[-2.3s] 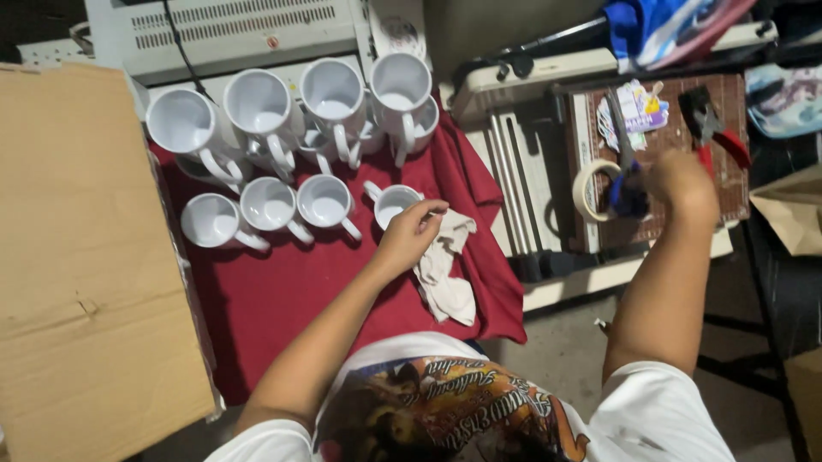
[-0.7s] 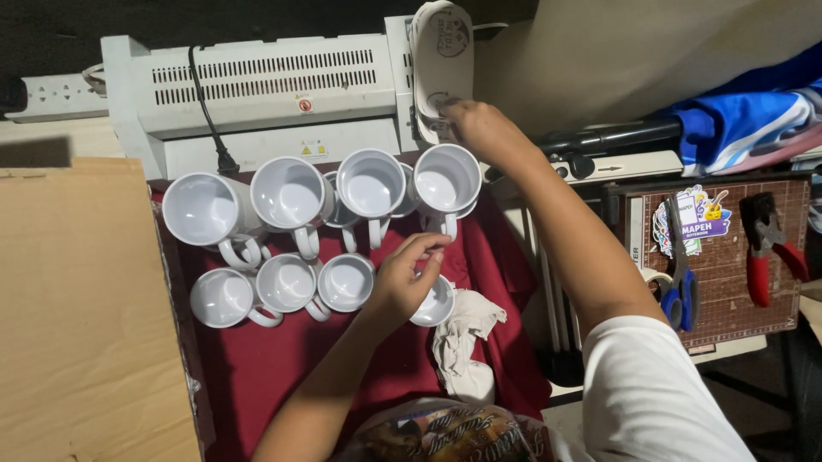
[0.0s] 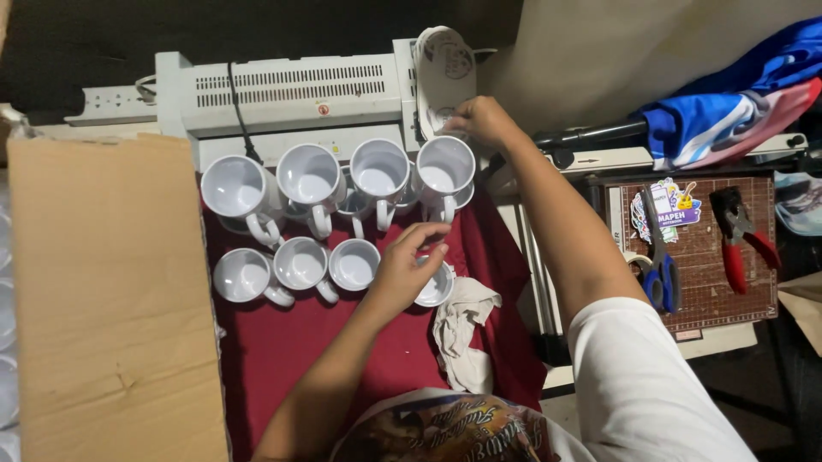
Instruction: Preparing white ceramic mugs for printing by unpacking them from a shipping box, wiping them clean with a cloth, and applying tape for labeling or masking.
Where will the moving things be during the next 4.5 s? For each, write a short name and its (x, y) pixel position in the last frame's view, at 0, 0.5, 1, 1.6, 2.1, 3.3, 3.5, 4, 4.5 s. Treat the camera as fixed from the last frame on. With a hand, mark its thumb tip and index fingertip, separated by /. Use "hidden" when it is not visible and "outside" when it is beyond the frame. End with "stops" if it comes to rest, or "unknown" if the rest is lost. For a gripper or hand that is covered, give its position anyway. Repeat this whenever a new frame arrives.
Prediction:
white ceramic mug: (433, 284) (433, 284) (433, 284) (433, 284) (441, 274) (418, 333) (416, 333) (424, 337) (437, 366)
white printed transfer paper strip: (447, 77) (482, 148) (484, 196) (471, 245) (509, 244) (441, 273) (440, 272) (440, 270) (446, 296)
left hand: (446, 248)/(448, 228) (424, 225)/(390, 188) (451, 252)/(447, 244) (393, 240)/(395, 230) (424, 247)/(420, 230) (410, 291)/(395, 280) (408, 292)/(396, 277) (406, 298)/(397, 274) (413, 318)/(395, 298)
right hand: (449, 128)/(454, 125) (568, 138)/(565, 140) (491, 245)/(506, 216) (493, 269)/(496, 262) (521, 274)/(530, 264) (439, 283)/(462, 252) (434, 285)/(463, 245) (439, 308)/(469, 252) (462, 336)/(437, 275)

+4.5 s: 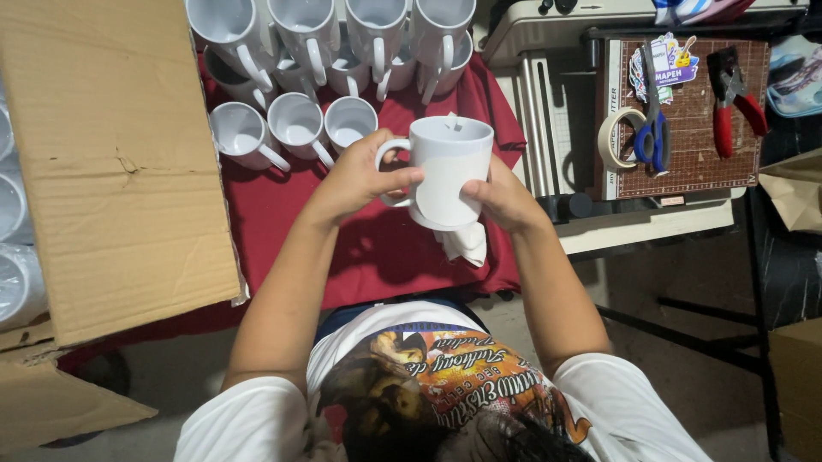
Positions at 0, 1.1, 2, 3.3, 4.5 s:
white ceramic mug: (450, 167) (466, 138) (447, 156) (409, 143) (415, 145)
white printed transfer paper strip: (448, 187) (445, 161) (413, 187) (423, 158) (426, 160)
left hand: (419, 176)/(401, 160) (414, 181)/(425, 144) (401, 196)/(411, 135) (433, 170)/(397, 129) (441, 172)/(402, 129)
right hand: (468, 187)/(443, 148) (464, 158)/(457, 124) (513, 117)/(474, 113) (446, 159)/(450, 145) (446, 150)/(452, 134)

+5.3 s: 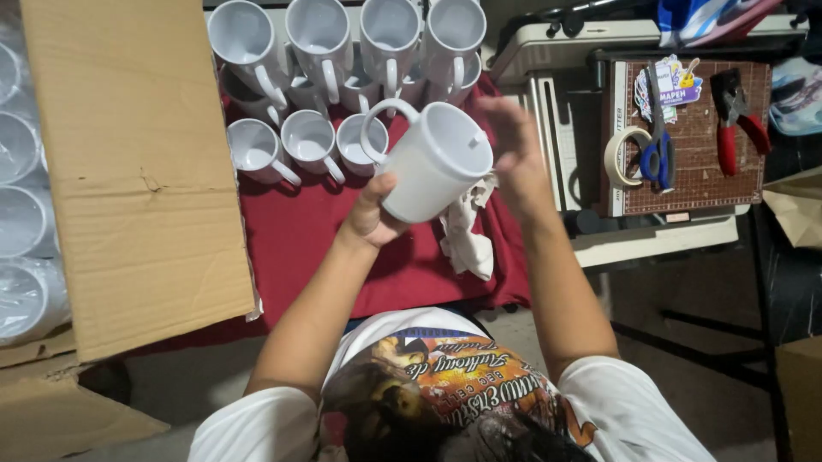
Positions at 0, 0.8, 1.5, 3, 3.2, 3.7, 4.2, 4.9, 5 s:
white ceramic mug: (434, 163) (482, 191) (425, 176) (402, 163) (400, 162) (401, 163) (393, 148) (374, 131) (362, 133)
white printed transfer paper strip: (421, 184) (467, 212) (424, 203) (409, 182) (408, 181) (406, 175) (413, 180) (377, 172) (387, 158)
small piece of tape: (474, 140) (532, 179) hidden (408, 142) (406, 145) (404, 138) (421, 161) (460, 146) (463, 144)
left hand: (389, 178)/(427, 148) (423, 191)/(477, 190) (378, 168)/(388, 162) (360, 173)/(382, 153) (367, 177)/(381, 153) (414, 182)/(396, 150) (422, 184)/(356, 134) (403, 163)/(329, 121) (390, 161)/(348, 126)
right hand: (505, 154)/(503, 104) (501, 152)/(443, 128) (466, 188)/(426, 134) (440, 158)/(445, 162) (440, 160)/(445, 165) (439, 163)/(442, 165) (459, 152)/(459, 146) (465, 154)/(464, 158) (470, 153)/(473, 154)

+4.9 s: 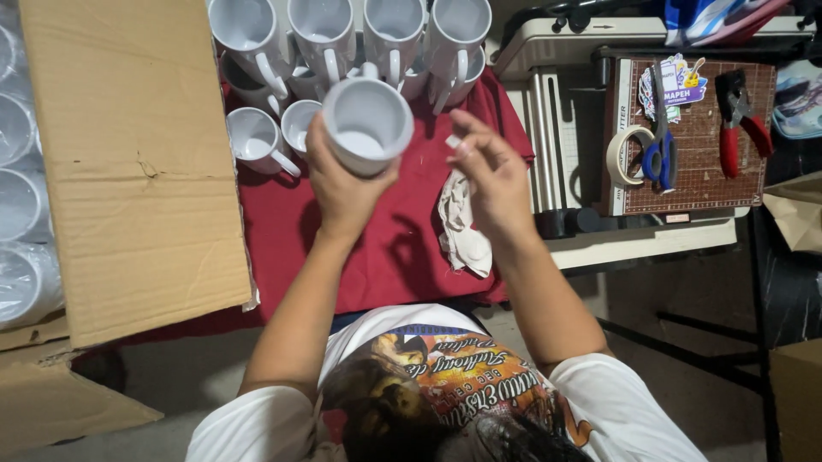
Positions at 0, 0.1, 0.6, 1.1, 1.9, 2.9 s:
white ceramic mug: (366, 126) (355, 127) (373, 153) (379, 155) (393, 168) (398, 122)
white printed transfer paper strip: (370, 167) (380, 153) (380, 167) (385, 169) (398, 190) (397, 145)
small piece of tape: (453, 141) (457, 138) (419, 153) (417, 155) hidden hidden
left hand: (396, 158)/(321, 116) (383, 156)/(340, 120) (383, 171)/(371, 134) (393, 175)/(379, 136) (395, 200)/(388, 140) (402, 176)/(386, 155)
right hand: (458, 148)/(457, 153) (464, 148)/(466, 149) (421, 160)/(431, 154) (418, 159)/(432, 150) (438, 159)/(466, 138) (403, 152)/(407, 159)

